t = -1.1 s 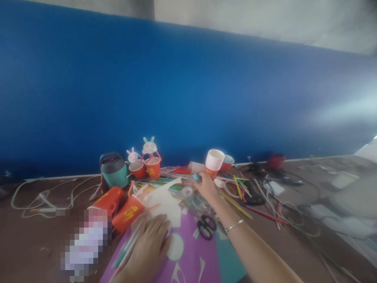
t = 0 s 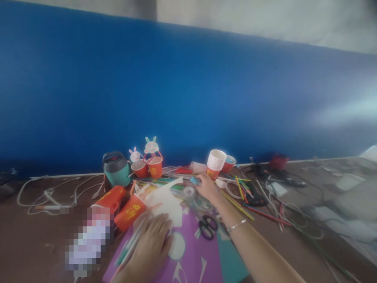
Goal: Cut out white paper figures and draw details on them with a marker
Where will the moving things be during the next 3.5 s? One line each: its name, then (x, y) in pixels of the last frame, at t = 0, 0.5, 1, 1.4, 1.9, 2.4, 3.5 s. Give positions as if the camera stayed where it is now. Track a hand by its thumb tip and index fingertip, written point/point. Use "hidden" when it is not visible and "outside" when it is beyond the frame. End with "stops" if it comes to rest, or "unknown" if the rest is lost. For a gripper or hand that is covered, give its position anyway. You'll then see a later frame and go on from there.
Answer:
light blue capped marker: (196, 181) (200, 179) (199, 176) (203, 174) (204, 175) (203, 175) (200, 178)
left hand: (168, 236)/(173, 225) (168, 236)/(173, 225) (169, 236)/(174, 224) (171, 237)/(174, 224) (171, 237)/(174, 224) (169, 239)/(175, 221) (167, 234)/(172, 233)
right hand: (197, 184)/(195, 179) (198, 183)/(198, 177) (197, 179)/(197, 173) (200, 176)/(202, 172) (201, 177)/(203, 171) (200, 177)/(199, 169) (197, 177)/(195, 172)

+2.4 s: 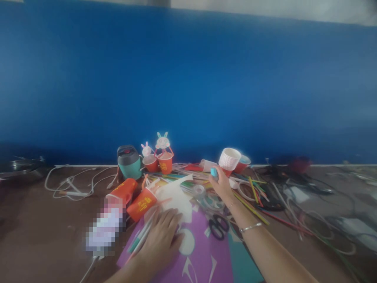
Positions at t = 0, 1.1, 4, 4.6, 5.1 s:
light blue capped marker: (214, 174) (210, 176) (215, 186) stops
left hand: (178, 234)/(184, 218) (177, 229)/(182, 229) unknown
right hand: (210, 175)/(210, 168) (207, 176)/(205, 170) (181, 210)/(177, 208) (179, 208)/(179, 209) (178, 210)/(178, 212)

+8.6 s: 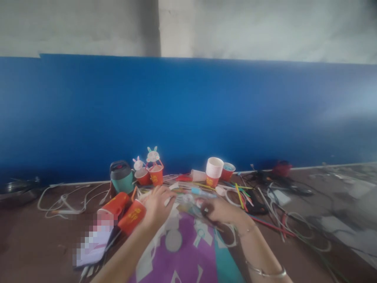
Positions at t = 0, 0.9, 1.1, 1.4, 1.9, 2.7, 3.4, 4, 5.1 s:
black-handled scissors: hidden (179, 214) (172, 209) (173, 210) (175, 211) (180, 212) (178, 211) (183, 201) (175, 214)
white paper sheet with cut edges: (167, 222) (162, 214) (161, 218) (161, 219) (163, 220) (165, 215) (163, 219) (167, 221) (165, 222)
left hand: (174, 196)/(177, 198) (160, 192)/(159, 198) (164, 194)/(163, 199) (166, 195)/(164, 200) (166, 196)/(165, 200) (165, 194)/(161, 196) (170, 199)/(167, 201) (175, 201)/(172, 207) (172, 199)/(169, 206)

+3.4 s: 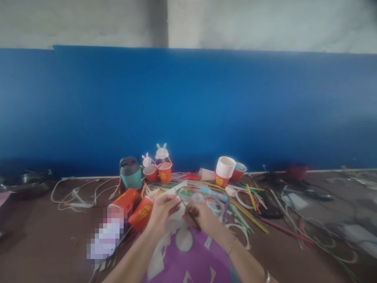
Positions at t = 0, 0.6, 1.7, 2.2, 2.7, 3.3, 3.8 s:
black-handled scissors: (189, 211) (195, 202) (187, 214) stops
left hand: (181, 198)/(177, 200) (185, 201)/(183, 207) (183, 199)/(179, 206) (183, 198)/(180, 206) (180, 197)/(178, 202) (183, 198)/(179, 205) (182, 200)/(179, 205)
right hand: (184, 216)/(189, 221) (186, 205)/(187, 205) (175, 214)/(182, 216) (175, 212)/(181, 216) (175, 213)/(181, 216) stops

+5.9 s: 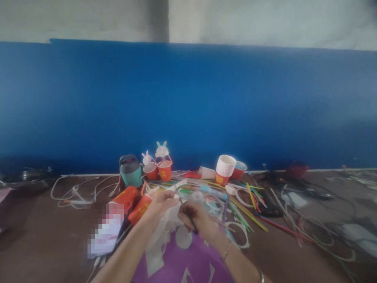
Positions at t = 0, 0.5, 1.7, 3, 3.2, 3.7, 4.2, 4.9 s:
left hand: (179, 200)/(175, 202) (177, 196)/(172, 199) (176, 195)/(173, 198) (173, 192)/(175, 190) (175, 193)/(177, 193) (177, 198)/(174, 200) stops

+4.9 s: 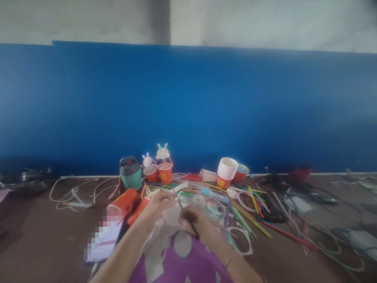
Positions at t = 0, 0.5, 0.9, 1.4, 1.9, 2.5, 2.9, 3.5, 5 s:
black-handled scissors: (186, 216) (186, 216) (187, 216) (187, 216) (193, 209) (187, 214) (186, 213) (188, 215) (189, 216)
white paper sheet with cut edges: (165, 227) (165, 227) (164, 229) (164, 227) (167, 230) (167, 228) (172, 225) (175, 224) (166, 228)
left hand: (177, 200)/(172, 202) (179, 201)/(175, 204) (176, 201)/(173, 202) (175, 199)/(172, 203) (186, 209)/(183, 210) (182, 199)/(178, 202) (184, 199)/(179, 205) (184, 200)/(180, 206) (180, 200)/(177, 202)
right hand: (179, 219)/(181, 223) (177, 221)/(180, 223) (179, 220)/(182, 223) (179, 220)/(184, 224) (183, 209)/(187, 213) (178, 218)/(180, 218) (177, 216)/(182, 217) (177, 214)/(182, 218) (177, 217)/(183, 221)

